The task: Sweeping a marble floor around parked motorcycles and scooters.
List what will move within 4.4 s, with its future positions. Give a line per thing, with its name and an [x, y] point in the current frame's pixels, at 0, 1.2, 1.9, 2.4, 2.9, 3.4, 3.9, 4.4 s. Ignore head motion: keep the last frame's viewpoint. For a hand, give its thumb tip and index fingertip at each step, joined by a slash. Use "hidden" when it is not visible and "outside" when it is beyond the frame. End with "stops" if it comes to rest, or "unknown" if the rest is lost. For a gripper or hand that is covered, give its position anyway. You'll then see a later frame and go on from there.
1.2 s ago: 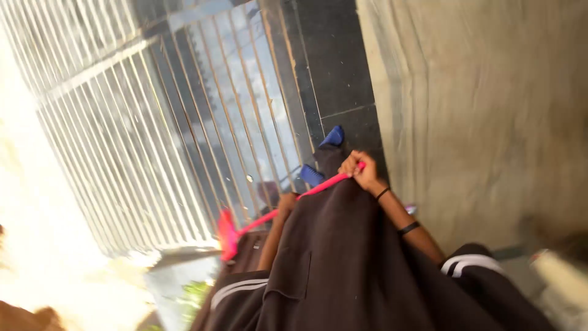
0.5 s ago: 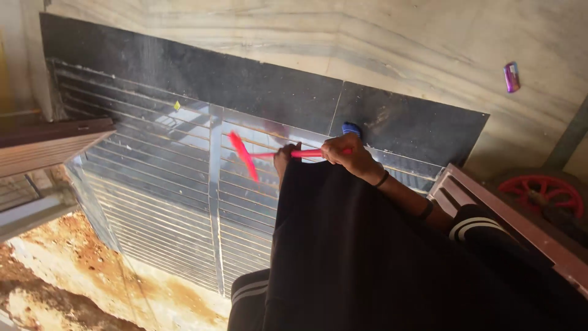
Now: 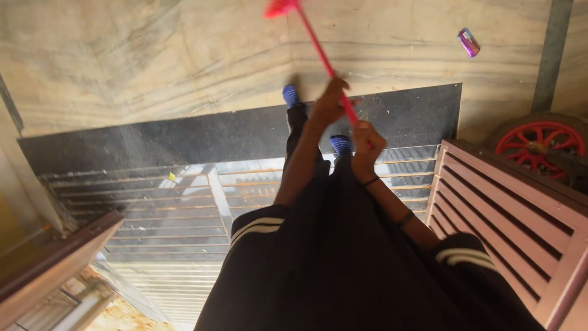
red plastic broom: [322, 57] outside outside outside outside outside outside outside
left hand: [359, 101]/[347, 89] [432, 46]/[429, 42] [580, 49]/[581, 36] [515, 68]/[519, 58] [567, 89]/[566, 86] outside outside outside
right hand: [360, 129]/[358, 137] [482, 17]/[458, 38] outside outside outside outside outside outside

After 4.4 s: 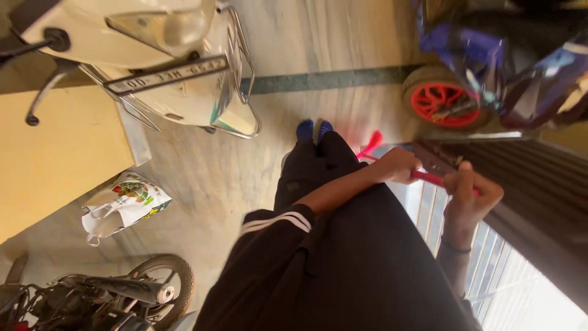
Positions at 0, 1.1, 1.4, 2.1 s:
red plastic broom: [404, 171] outside outside outside
left hand: [417, 174]/[411, 170] outside outside outside
right hand: [467, 160]/[451, 185] outside outside outside

